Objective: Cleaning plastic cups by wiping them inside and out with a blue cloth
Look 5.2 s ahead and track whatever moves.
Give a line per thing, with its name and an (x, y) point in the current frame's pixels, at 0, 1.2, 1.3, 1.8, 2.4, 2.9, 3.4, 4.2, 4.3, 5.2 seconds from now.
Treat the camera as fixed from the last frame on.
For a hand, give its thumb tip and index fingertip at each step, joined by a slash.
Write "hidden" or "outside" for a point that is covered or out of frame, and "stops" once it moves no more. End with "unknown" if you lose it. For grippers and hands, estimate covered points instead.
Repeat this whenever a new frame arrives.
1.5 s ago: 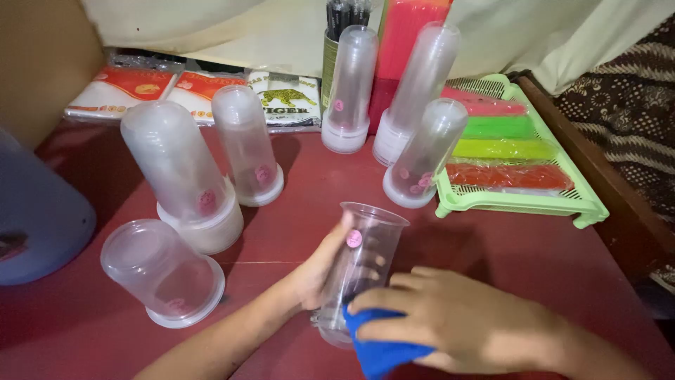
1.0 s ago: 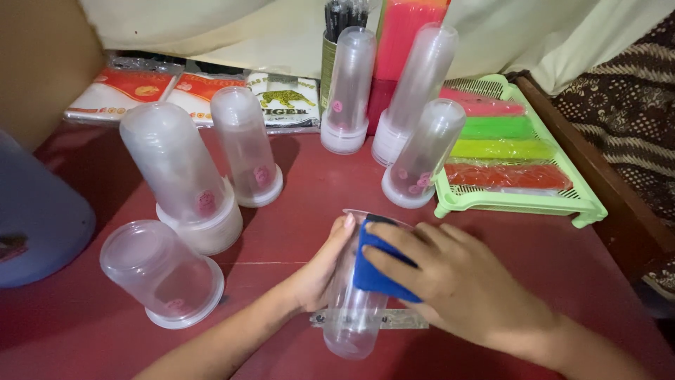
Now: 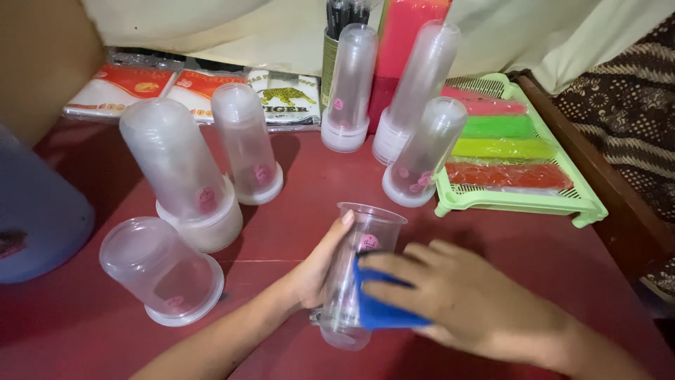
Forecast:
clear plastic cup with pink sticker: (356, 274) (355, 273) (355, 273) (355, 283) (357, 275) (352, 276) (347, 270) (324, 227) (321, 225) (356, 212)
blue cloth: (388, 296) (377, 347) (381, 337) (397, 258) (380, 338) (413, 350) (431, 298) (396, 284) (393, 284) (401, 288)
left hand: (352, 212)/(375, 238) (341, 206)/(377, 237) (342, 206)/(378, 243) (350, 212)/(380, 233) (332, 202)/(372, 227) (330, 199)/(375, 227) (317, 193)/(367, 214) (264, 186)/(305, 165) (263, 183)/(302, 163) (298, 184)/(332, 177)
right hand: (415, 326)/(359, 284) (389, 368)/(364, 349) (406, 358)/(361, 329) (424, 283)/(377, 246) (400, 379)/(359, 337) (430, 369)/(373, 357) (434, 308)/(388, 270) (388, 309)/(368, 225) (379, 314)/(363, 230) (422, 251)/(363, 250)

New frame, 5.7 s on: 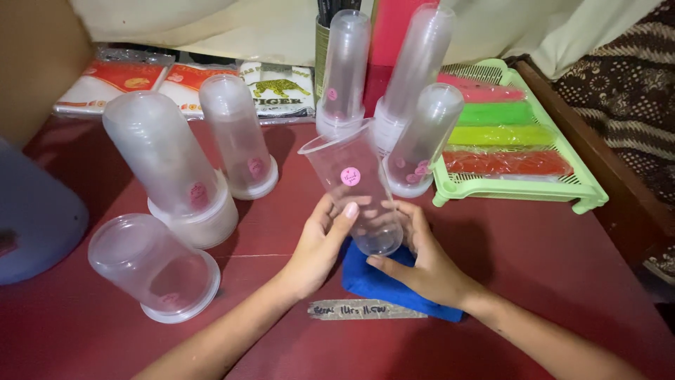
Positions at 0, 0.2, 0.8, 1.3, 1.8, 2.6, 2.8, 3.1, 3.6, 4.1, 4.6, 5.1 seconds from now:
clear plastic cup with pink sticker: (356, 188) (358, 188) (372, 181) (378, 179) (364, 185) (363, 189) (368, 192) (351, 165) (364, 165) (356, 175) (381, 194) (390, 223)
left hand: (352, 208)/(354, 185) (353, 210)/(356, 184) (339, 201)/(355, 184) (373, 245)/(372, 182) (381, 240)/(344, 172) (377, 237)/(337, 175) (382, 245)/(352, 181) (356, 226)/(352, 174) (346, 231)/(352, 199) (365, 223)/(337, 210) (376, 235)/(331, 183) (375, 235)/(340, 177)
right hand: (370, 265)/(386, 202) (369, 269)/(385, 202) (384, 249)/(383, 200) (417, 230)/(384, 206) (393, 262)/(391, 209) (400, 240)/(395, 190) (421, 221)/(397, 190) (426, 233)/(406, 178) (391, 238)/(396, 190) (381, 247)/(394, 197) (386, 247)/(391, 203) (383, 248)/(390, 188)

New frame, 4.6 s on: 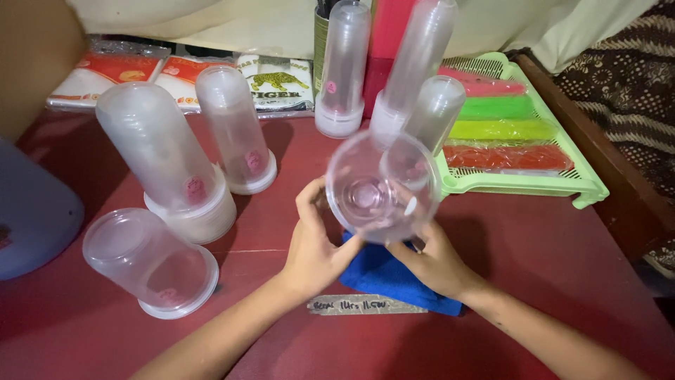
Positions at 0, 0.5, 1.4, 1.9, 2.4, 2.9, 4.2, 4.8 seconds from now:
clear plastic cup with pink sticker: (380, 188) (388, 217) (374, 227) (351, 224) (359, 226) (403, 164) (364, 174) (359, 182)
left hand: (374, 229)/(328, 176) (373, 229)/(337, 170) (372, 227)/(347, 190) (375, 234)/(335, 191) (378, 238)/(342, 193) (367, 232)/(359, 173) (375, 236)/(364, 185) (366, 225)/(355, 181)
right hand: (385, 241)/(389, 197) (381, 242)/(389, 181) (380, 235)/(390, 174) (387, 236)/(395, 180) (386, 241)/(392, 183) (384, 234)/(387, 185) (387, 238)/(408, 183) (381, 241)/(405, 185)

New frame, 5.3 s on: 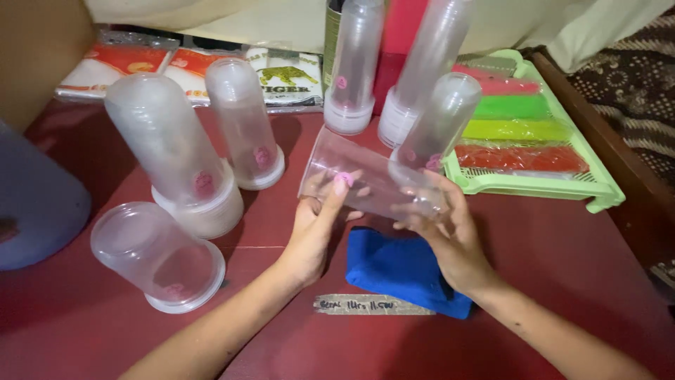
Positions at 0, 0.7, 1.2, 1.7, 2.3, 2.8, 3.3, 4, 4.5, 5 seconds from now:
clear plastic cup with pink sticker: (369, 182) (386, 145) (284, 38) (241, 94) (245, 113) (246, 116) stops
short stack of clear plastic cups: (436, 129) (436, 129) (436, 129) (436, 129) (436, 129) (436, 129) (436, 129) (426, 133) (451, 135) (456, 136)
left hand: (342, 180)/(344, 167) (337, 205)/(316, 169) (330, 202)/(306, 182) (336, 208)/(313, 188) (339, 210)/(315, 190) (336, 207)/(315, 194) (334, 208)/(315, 193) (433, 200)/(393, 148) (428, 194)/(399, 136) (422, 181)/(397, 139)
right hand: (411, 219)/(428, 171) (428, 176)/(479, 113) (297, 30)/outside (236, 84)/(239, 20) (244, 106)/(242, 51) (246, 111)/(247, 55) (320, 110)/(331, 29) (432, 123)/(452, 87) (483, 92)/(462, 97) (492, 95)/(466, 102)

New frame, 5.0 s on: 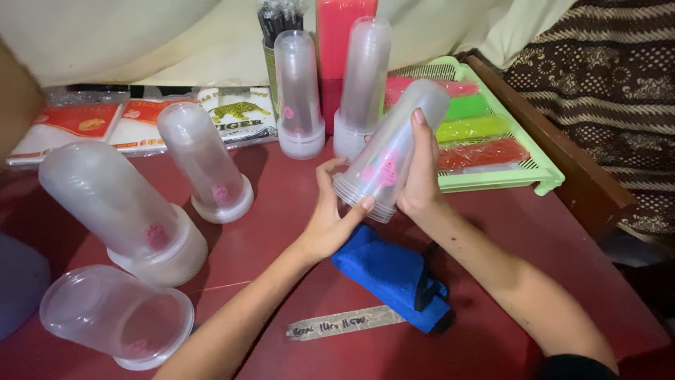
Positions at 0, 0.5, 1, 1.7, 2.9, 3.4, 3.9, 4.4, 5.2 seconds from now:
clear plastic cup with pink sticker: hidden hidden hidden hidden (458, 87) (406, 112) (272, 177) (292, 216) (334, 269)
short stack of clear plastic cups: (390, 151) (405, 134) (423, 129) (421, 130) (378, 157) (366, 153) stops
blue cloth: (390, 275) (390, 275) (390, 275) (390, 275) (390, 275) (390, 275) (390, 275) (383, 273) (389, 249)
left hand: (370, 196)/(344, 159) (357, 167)/(356, 127) (370, 178)/(370, 140) (402, 214)/(346, 125) (386, 202)/(359, 172) (391, 228)/(342, 162) (223, 168)/(233, 159) (258, 184)/(292, 182) (315, 217)/(361, 239)
right hand: (410, 112)/(396, 118) (447, 94)/(415, 98) (464, 87)/(422, 80) (453, 81)/(433, 88) (498, 60)/(468, 45) (443, 80)/(438, 75) (335, 227)/(340, 199) (354, 268)/(340, 242) (388, 247)/(361, 245)

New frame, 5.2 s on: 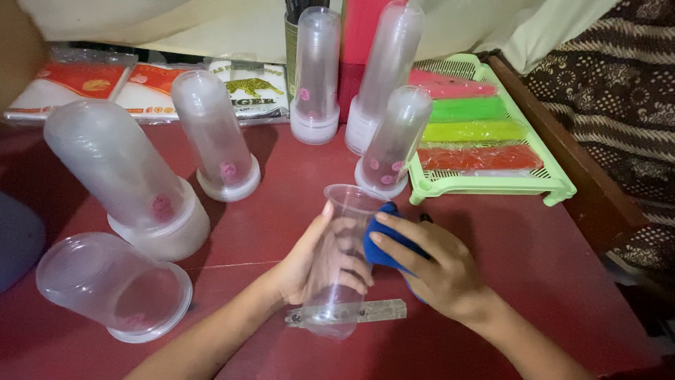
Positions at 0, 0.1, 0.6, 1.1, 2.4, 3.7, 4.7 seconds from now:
clear plastic cup with pink sticker: (342, 260) (337, 259) (343, 264) (340, 266) (345, 271) (344, 269) (343, 276)
blue cloth: (392, 245) (390, 249) (366, 327) (368, 311) (357, 331) (362, 321) (362, 336)
left hand: (328, 205)/(371, 231) (326, 200)/(370, 239) (320, 196)/(372, 236) (336, 207)/(376, 239) (330, 203)/(375, 230) (333, 207)/(361, 228) (333, 202)/(375, 264)
right hand: (401, 242)/(375, 238) (384, 254)/(375, 242) (355, 349)/(342, 346) (357, 365)/(353, 324) (347, 347)/(332, 344) (354, 337)/(334, 327) (353, 361)/(333, 351)

